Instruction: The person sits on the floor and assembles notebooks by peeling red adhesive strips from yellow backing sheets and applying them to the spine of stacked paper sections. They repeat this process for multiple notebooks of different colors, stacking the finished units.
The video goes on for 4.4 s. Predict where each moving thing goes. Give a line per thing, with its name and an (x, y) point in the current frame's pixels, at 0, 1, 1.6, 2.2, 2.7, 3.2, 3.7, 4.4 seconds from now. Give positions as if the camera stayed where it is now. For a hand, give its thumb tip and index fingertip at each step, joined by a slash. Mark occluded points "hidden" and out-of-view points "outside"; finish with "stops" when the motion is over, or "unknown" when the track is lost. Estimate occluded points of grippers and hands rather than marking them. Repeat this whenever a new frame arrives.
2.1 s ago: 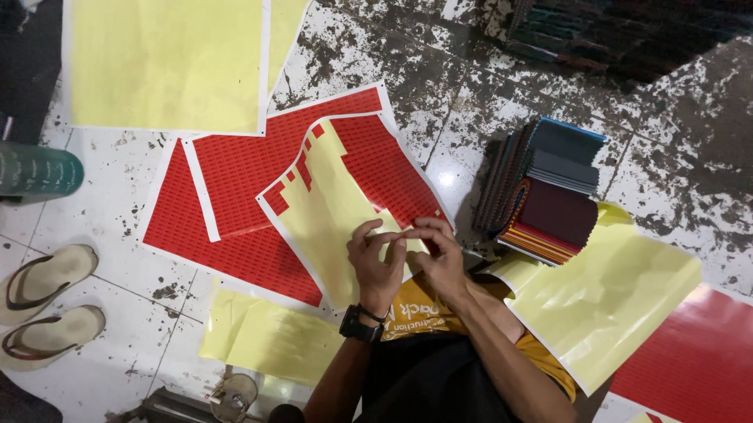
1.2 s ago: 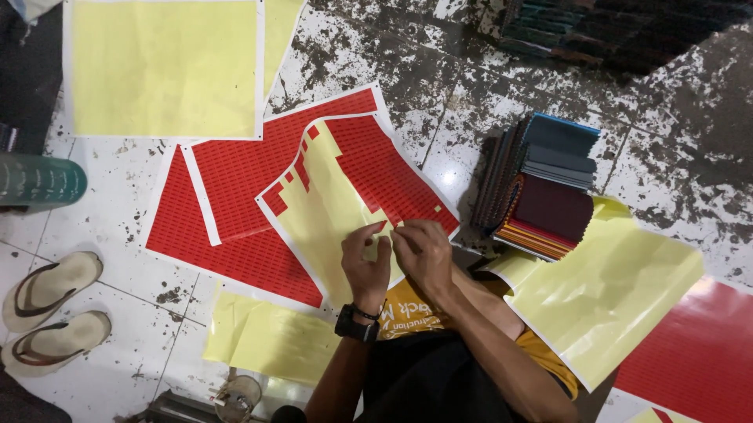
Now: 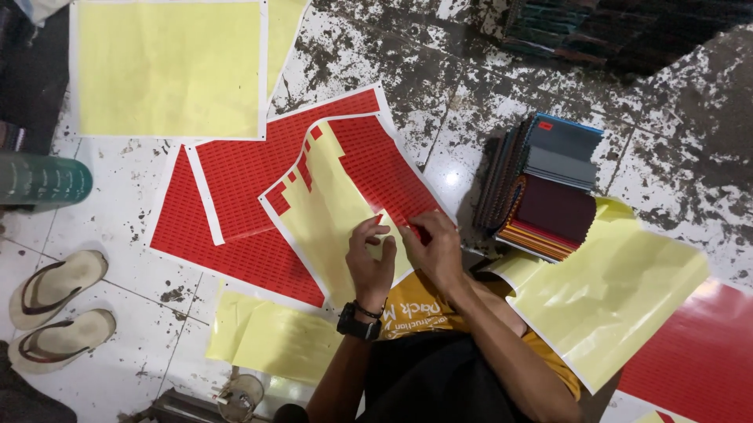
left hand: (390, 236)/(381, 218) (387, 235)/(374, 214) (382, 233)/(360, 212) (391, 225)/(362, 203) (379, 227)/(350, 209) (347, 222)/(341, 207) (328, 226)/(330, 207) (320, 221)/(324, 205)
right hand: (400, 229)/(409, 222) (393, 226)/(398, 222) (386, 223)/(402, 212) (401, 244)/(398, 220) (389, 216)/(397, 211) (392, 225)/(396, 221) (389, 213)/(399, 200) (355, 271)/(359, 263)

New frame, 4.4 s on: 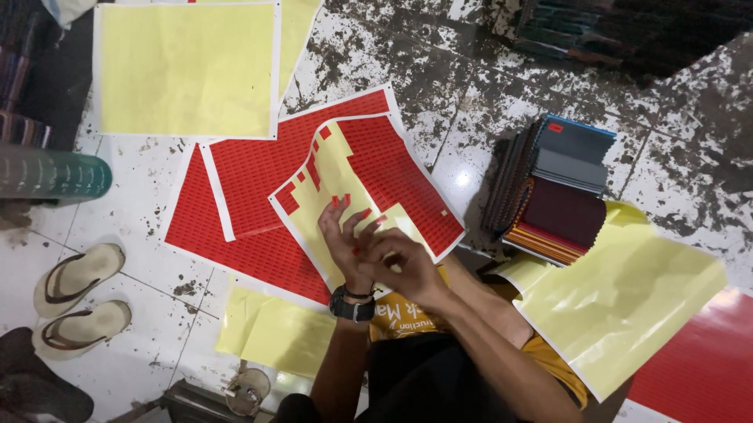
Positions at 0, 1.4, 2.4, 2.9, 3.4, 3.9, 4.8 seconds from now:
small red sticker: hidden (463, 215) (513, 162) hidden hidden hidden hidden
left hand: (328, 220)/(332, 204) (480, 157)/(483, 148) (547, 104)/(563, 126) (559, 100)/(562, 121) (531, 136)/(548, 129) (527, 135)/(556, 121) (532, 139)/(565, 113)
right hand: (361, 270)/(365, 262) (570, 132)/(578, 135) (577, 146)/(575, 138) (564, 145)/(563, 141) (553, 136)/(553, 137) (563, 137)/(570, 133) (561, 139)/(559, 134)

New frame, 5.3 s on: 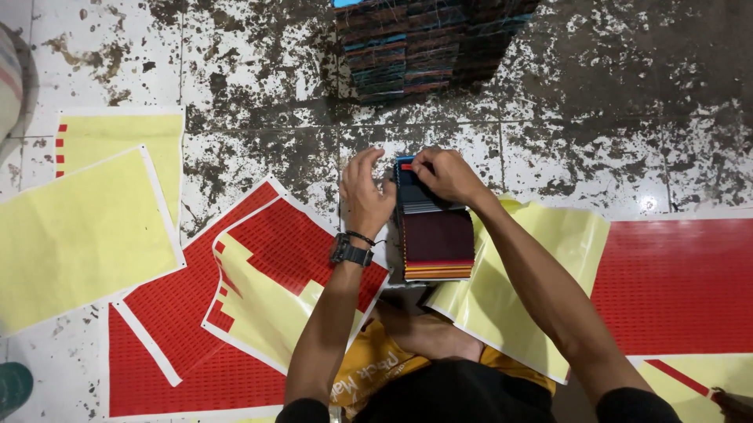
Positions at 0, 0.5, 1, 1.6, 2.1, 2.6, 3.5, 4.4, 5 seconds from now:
left hand: (384, 185)/(384, 152) (389, 175)/(401, 172) (371, 181)/(384, 157) (386, 180)/(399, 157) (376, 186)/(390, 172) (384, 182)/(403, 173) (388, 174)/(395, 152) (388, 179)/(404, 170) (378, 169)/(387, 154)
right hand: (415, 170)/(415, 169) (414, 177)/(416, 169) (419, 165)/(426, 168) (411, 181)/(410, 175) (413, 173)/(414, 174) (426, 172)/(426, 152) (414, 185)/(412, 180) (423, 169)/(423, 153) (430, 199)/(431, 192)

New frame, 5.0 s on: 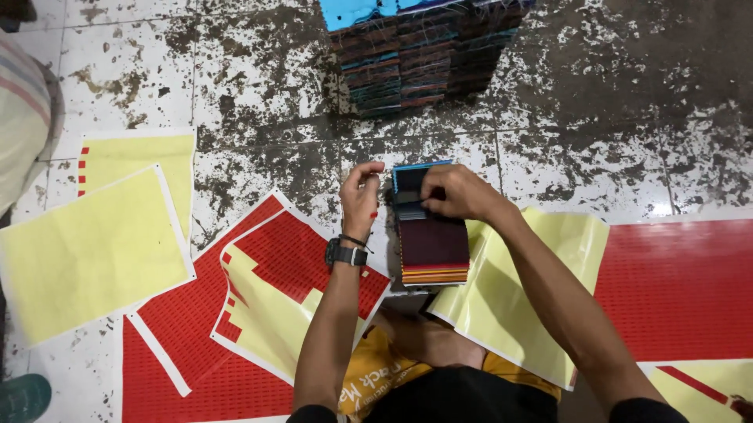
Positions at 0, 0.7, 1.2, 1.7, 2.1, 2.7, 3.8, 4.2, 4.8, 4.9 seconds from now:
small red sticker: (373, 215) (387, 201) hidden hidden hidden hidden hidden hidden (383, 199) (386, 193)
left hand: (374, 179)/(382, 164) (373, 162)/(372, 155) (390, 190)/(404, 183) (391, 191)/(404, 183) (375, 190)/(386, 185) (375, 186)/(387, 179) (375, 190)/(385, 182) (372, 185)/(383, 177) (385, 165)/(392, 156) (389, 161)/(395, 151)
right hand: (426, 206)/(426, 199) (415, 185)/(414, 184) (413, 184)/(411, 182) (423, 180)/(424, 170) (421, 180)/(425, 174) (421, 179)/(422, 170) (418, 194)/(422, 188) (422, 178)/(425, 175) (422, 185)/(422, 180) (420, 182)/(425, 181)

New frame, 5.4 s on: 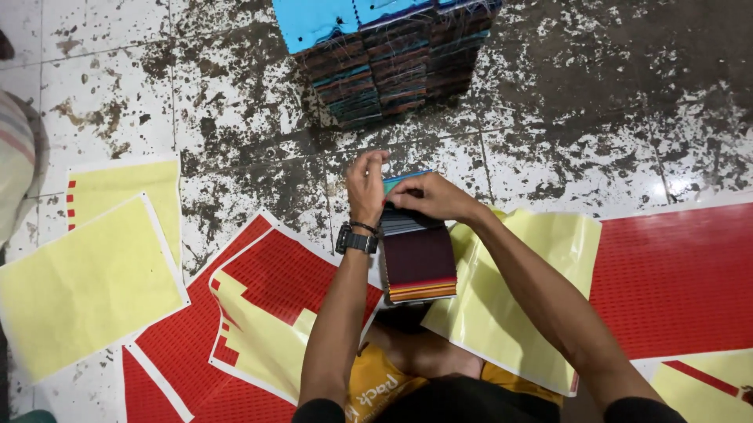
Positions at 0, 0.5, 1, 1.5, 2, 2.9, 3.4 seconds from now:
left hand: (376, 155)/(389, 154) (350, 165)/(351, 156) (364, 198)/(376, 195) (372, 201)/(385, 193) (368, 201)/(384, 185) (385, 233)/(387, 197) (386, 228)/(381, 189)
right hand: (389, 203)/(386, 202) (397, 201)/(393, 200) (396, 195)/(394, 192) (407, 188)/(402, 181) (409, 200)/(412, 196) (413, 198)/(385, 175) (403, 187)/(391, 168)

